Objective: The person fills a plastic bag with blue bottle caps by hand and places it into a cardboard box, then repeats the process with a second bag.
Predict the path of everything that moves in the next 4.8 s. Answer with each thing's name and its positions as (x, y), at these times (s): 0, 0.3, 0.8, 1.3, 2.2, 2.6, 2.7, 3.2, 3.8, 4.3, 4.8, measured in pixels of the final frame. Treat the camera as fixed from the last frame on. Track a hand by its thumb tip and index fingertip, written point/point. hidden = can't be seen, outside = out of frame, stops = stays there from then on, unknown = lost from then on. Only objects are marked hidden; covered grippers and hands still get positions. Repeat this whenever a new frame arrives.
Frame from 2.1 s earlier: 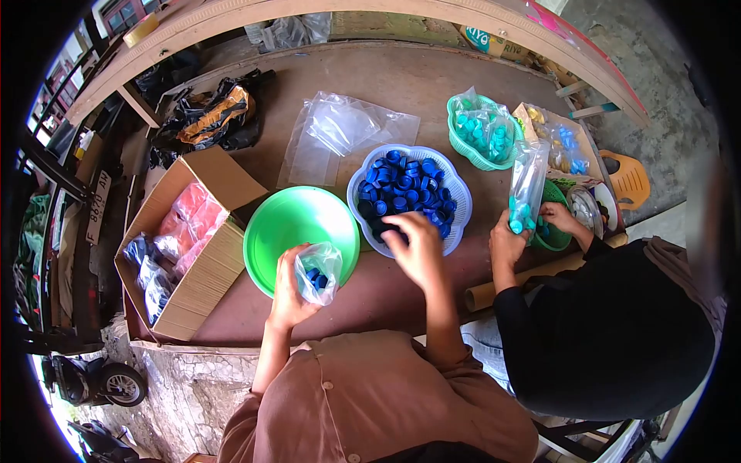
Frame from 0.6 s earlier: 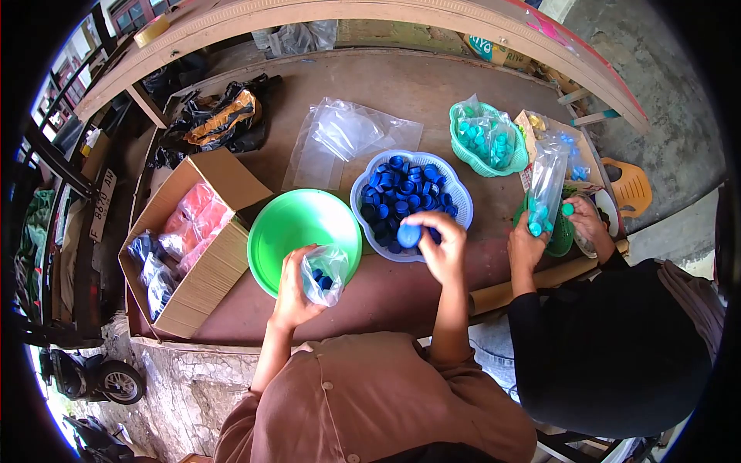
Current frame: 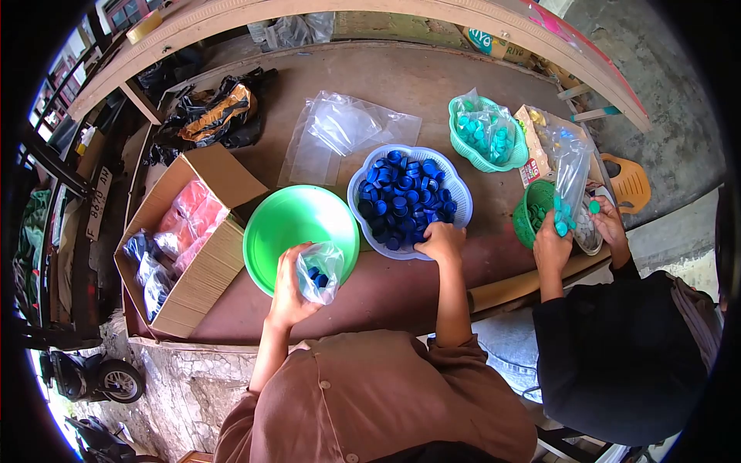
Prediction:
right hand: (417, 246)/(428, 238) (420, 239)/(428, 220) (339, 283)/(336, 262) (443, 238)/(447, 221) (349, 270)/(351, 253) (438, 241)/(438, 235) (439, 240)/(437, 234) (425, 241)/(439, 227) (410, 227)/(415, 215) (440, 228)/(443, 212) (431, 226)/(436, 210)

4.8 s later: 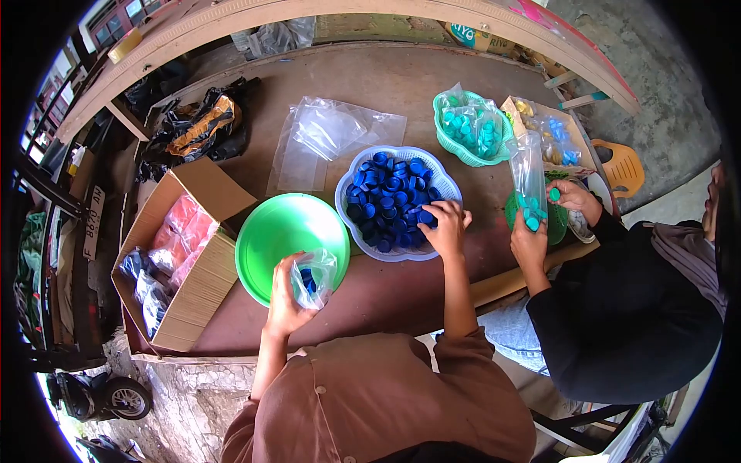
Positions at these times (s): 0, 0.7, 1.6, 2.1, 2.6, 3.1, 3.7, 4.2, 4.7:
blue bottle cap: hidden hidden (435, 210) (413, 211) hidden hidden hidden hidden hidden
right hand: (421, 225)/(426, 209) (362, 251)/(367, 228) (432, 222)/(435, 200) (434, 216)/(411, 208) (377, 241)/(379, 226) (433, 215)/(435, 210) (333, 269)/(336, 260) (435, 217)/(430, 211) (433, 213)/(433, 204)

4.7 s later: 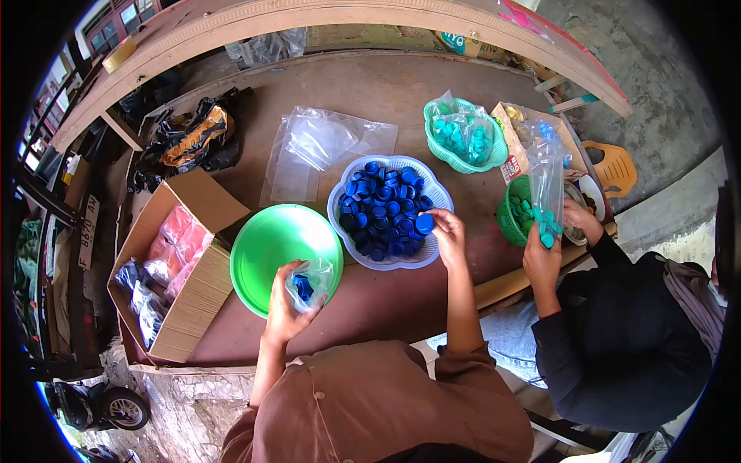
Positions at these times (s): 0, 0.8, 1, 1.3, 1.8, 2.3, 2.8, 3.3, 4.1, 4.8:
blue bottle cap: hidden hidden hidden (423, 215) (403, 225) hidden hidden hidden hidden hidden
blue bottle cap: hidden hidden hidden hidden hidden hidden (416, 211) (313, 279) hidden hidden
blue bottle cap: hidden hidden hidden hidden hidden hidden hidden hidden (424, 204) (308, 278)
right hand: (424, 221)/(425, 213) (417, 221)/(422, 212) (425, 225)/(431, 217) (419, 219)/(424, 213) (413, 230)/(405, 224) (408, 223)/(410, 217) (423, 215)/(420, 213) (331, 288)/(332, 279) (427, 206)/(428, 206) (321, 288)/(320, 282)

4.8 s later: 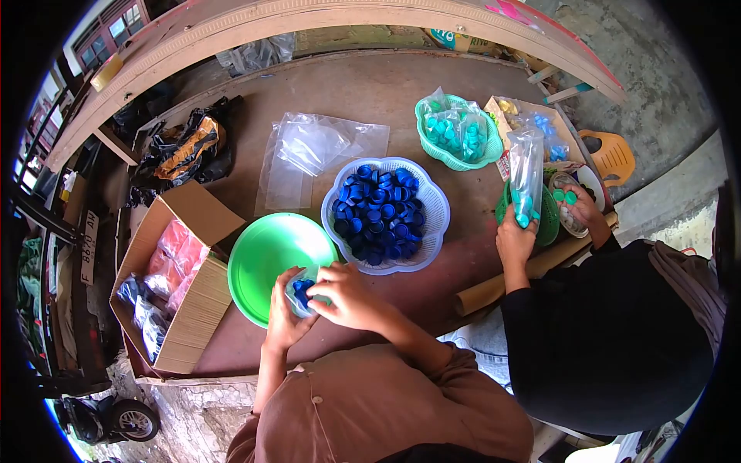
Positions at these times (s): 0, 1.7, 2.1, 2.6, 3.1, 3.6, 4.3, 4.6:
blue bottle cap: hidden (402, 219) (398, 220) (314, 269) (348, 247) hidden hidden hidden
right hand: (317, 297)/(316, 291) (406, 227)/(410, 215) (413, 221)/(402, 199) (322, 282)/(326, 258) (367, 247)/(348, 256) (310, 297)/(310, 277) (410, 194)/(414, 192) (405, 211)/(399, 201)

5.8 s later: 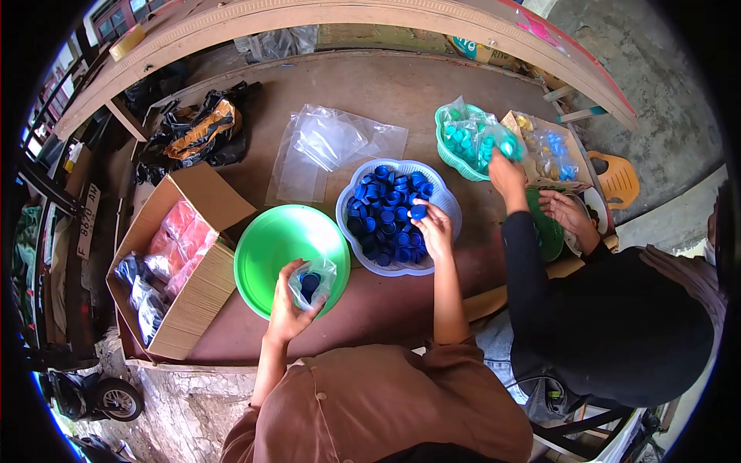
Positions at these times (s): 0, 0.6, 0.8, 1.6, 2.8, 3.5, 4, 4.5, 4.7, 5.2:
blue bottle cap: (418, 212) (310, 281) hidden hidden hidden hidden hidden hidden hidden hidden
blue bottle cap: hidden hidden hidden hidden hidden hidden hidden (411, 241) (340, 273) hidden
right hand: (418, 212)/(417, 201) (323, 280)/(325, 269) (384, 217)/(390, 212) (411, 224)/(406, 224) (420, 208)/(416, 209) (346, 264)/(347, 257) (408, 222)/(410, 219) (404, 240)/(404, 230) (342, 270)/(344, 260) (404, 221)/(411, 219)

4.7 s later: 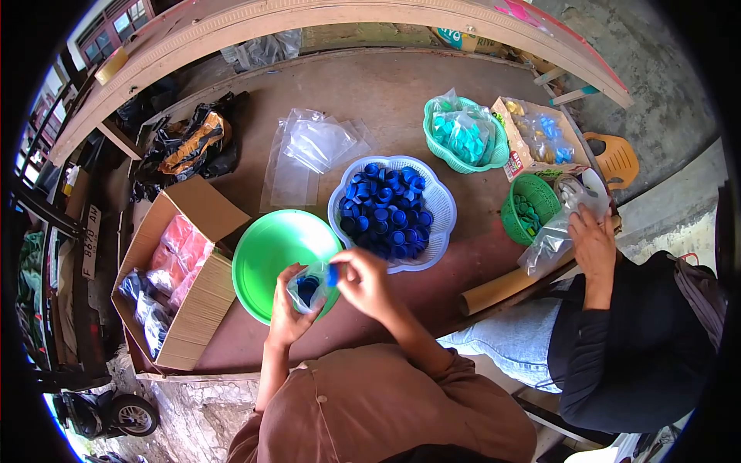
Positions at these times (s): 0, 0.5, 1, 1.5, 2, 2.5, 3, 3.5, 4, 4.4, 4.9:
blue bottle cap: hidden hidden hidden hidden hidden hidden (414, 214) (411, 216) (412, 209) (308, 287) hidden
right hand: (334, 271)/(335, 261) (398, 218)/(405, 214) (412, 216)/(404, 217) (404, 223)/(406, 217) (426, 213)/(422, 211) (315, 296)/(314, 289) (411, 217)/(415, 207) (404, 222)/(408, 200) (424, 208)/(412, 196) (321, 306)/(314, 275) (400, 228)/(403, 225)

